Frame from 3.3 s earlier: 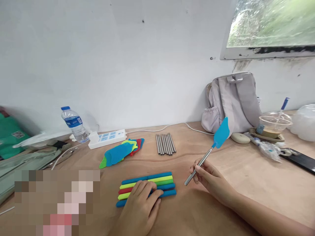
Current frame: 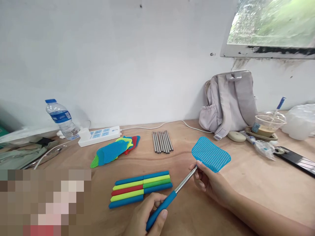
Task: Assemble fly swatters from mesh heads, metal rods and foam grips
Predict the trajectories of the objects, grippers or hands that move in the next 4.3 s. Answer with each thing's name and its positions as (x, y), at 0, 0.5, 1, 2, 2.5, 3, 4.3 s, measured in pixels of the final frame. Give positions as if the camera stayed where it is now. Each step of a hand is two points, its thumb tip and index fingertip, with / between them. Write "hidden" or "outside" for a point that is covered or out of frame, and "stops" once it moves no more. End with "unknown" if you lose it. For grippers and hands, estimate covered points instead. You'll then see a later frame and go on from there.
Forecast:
blue mesh swatter head with metal rod: (209, 157) (207, 165) (221, 164) (215, 168) (214, 165) (201, 126) (208, 142)
blue foam grip: hidden hidden (166, 207) (188, 207) (180, 202) (229, 184) (252, 170)
right hand: (198, 161)/(191, 169) (194, 169)/(189, 177) (196, 167)/(197, 179) (200, 163)/(204, 178) (193, 164)/(199, 175) (205, 154)/(205, 157) (171, 143)/(168, 138)

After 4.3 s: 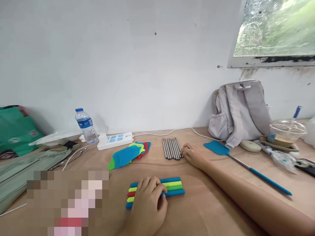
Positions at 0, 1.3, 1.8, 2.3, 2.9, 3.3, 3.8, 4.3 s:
blue foam grip: (172, 193) (175, 196) (179, 195) (177, 202) (177, 195) (177, 206) (181, 216) (215, 185)
metal rod: (179, 147) (210, 193) (204, 187) (206, 193) (199, 189) (200, 195) (197, 206) (203, 183)
left hand: (159, 195)/(165, 195) (168, 198)/(173, 197) (173, 198)/(176, 195) (178, 205)/(179, 196) (179, 200)/(178, 194) (182, 210)/(182, 204) (188, 220)/(182, 218) (126, 165)/(132, 156)
right hand: (181, 149)/(179, 145) (191, 196)/(187, 195) (200, 192)/(190, 189) (205, 197)/(199, 190) (199, 195)/(191, 194) (200, 196)/(203, 203) (195, 206)/(197, 213) (196, 188)/(210, 192)

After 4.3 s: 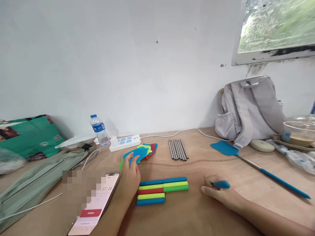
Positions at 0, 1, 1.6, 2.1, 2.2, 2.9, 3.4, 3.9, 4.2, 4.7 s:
blue foam grip: (221, 185) (242, 174) (230, 178) (228, 176) (228, 176) (227, 177) (230, 180) (239, 191) (241, 193) (244, 194)
metal rod: (210, 183) (208, 171) (203, 185) (204, 187) (204, 186) (203, 187) (204, 189) (208, 199) (209, 201) (211, 205)
blue mesh swatter head: (135, 154) (162, 191) (168, 195) (169, 197) (169, 197) (168, 198) (165, 198) (166, 201) (166, 203) (166, 207)
left hand: (135, 165)/(140, 156) (148, 169)/(151, 167) (159, 174)/(158, 170) (159, 176)/(158, 172) (159, 176)/(158, 172) (159, 174)/(158, 171) (171, 190)/(165, 180) (172, 199)/(165, 190) (173, 205)/(170, 198) (174, 210)/(172, 212)
right hand: (202, 187)/(217, 192) (207, 172)/(213, 172) (225, 175)/(215, 186) (221, 175)/(215, 186) (220, 176)/(215, 186) (216, 178)/(213, 186) (214, 181)/(212, 193) (220, 190)/(223, 209) (221, 192)/(225, 211) (224, 193)/(229, 213)

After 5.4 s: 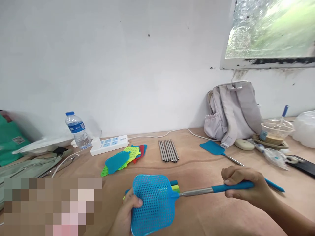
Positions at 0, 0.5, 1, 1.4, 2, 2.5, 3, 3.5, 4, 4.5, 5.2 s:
blue foam grip: (232, 187) (225, 160) (262, 174) (260, 176) (256, 171) stops
blue foam grip: (146, 212) (146, 212) (146, 212) (146, 212) (146, 212) (146, 212) (143, 217) (144, 225) (147, 228) (158, 222) (185, 226)
metal rod: (196, 192) (202, 159) (235, 158) (231, 157) stops
metal rod: hidden hidden hidden hidden (175, 150) (177, 149) (196, 174) (207, 197) (187, 211) (187, 213) (197, 217)
blue mesh swatter head: (154, 204) (169, 161) (211, 145) stops
left hand: (143, 198)/(147, 188) (133, 188)/(143, 186) (135, 188)/(141, 190) (135, 188)/(142, 192) (150, 203)/(156, 204) (138, 198)/(141, 200) (150, 221)/(152, 213) (147, 226)/(150, 227) (154, 226)/(149, 227) (163, 223)/(160, 222) (188, 231)/(182, 232)
right hand: (226, 194)/(229, 188) (224, 165)/(214, 158) (244, 159)/(249, 166) (239, 166)/(246, 170) (185, 159)/(179, 160) (183, 158)/(181, 162) (200, 187)/(195, 190) (217, 198)/(208, 199) (193, 214)/(188, 215) (193, 215)/(187, 215) (196, 231)/(192, 220)

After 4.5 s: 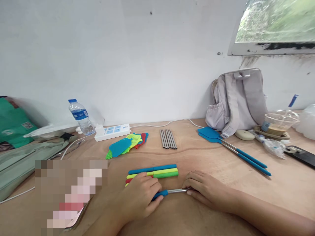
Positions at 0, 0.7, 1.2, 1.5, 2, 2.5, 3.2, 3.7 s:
blue foam grip: (157, 195) (180, 200) (184, 201) (183, 200) (183, 200) (187, 189) (226, 153) (226, 161)
metal rod: (183, 190) (192, 194) (191, 199) hidden hidden hidden (202, 167) (200, 165)
blue mesh swatter head: (120, 147) (120, 147) (120, 147) (120, 147) (120, 147) (122, 146) (158, 177) (168, 187)
left hand: (161, 197)/(158, 197) (183, 204)/(178, 205) (185, 205)/(182, 206) (186, 209)/(183, 207) (123, 156)/(127, 155) (123, 160)/(127, 154) (153, 174)/(144, 167) (165, 182)/(155, 175)
right hand: (188, 192)/(183, 192) (190, 205)/(187, 197) (194, 207)/(187, 203) (190, 207)/(183, 201) (197, 195)/(197, 199) (197, 188)/(193, 192) (207, 148)/(201, 162) (204, 154)/(206, 164)

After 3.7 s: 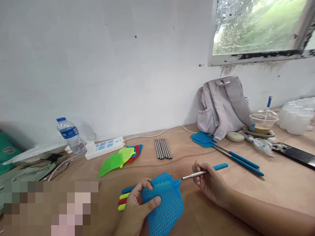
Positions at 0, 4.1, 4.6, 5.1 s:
blue foam grip: (218, 168) hidden (207, 180) (206, 179)
metal rod: (194, 174) hidden (186, 190) (185, 188)
blue mesh swatter head: (163, 204) hidden hidden (149, 206)

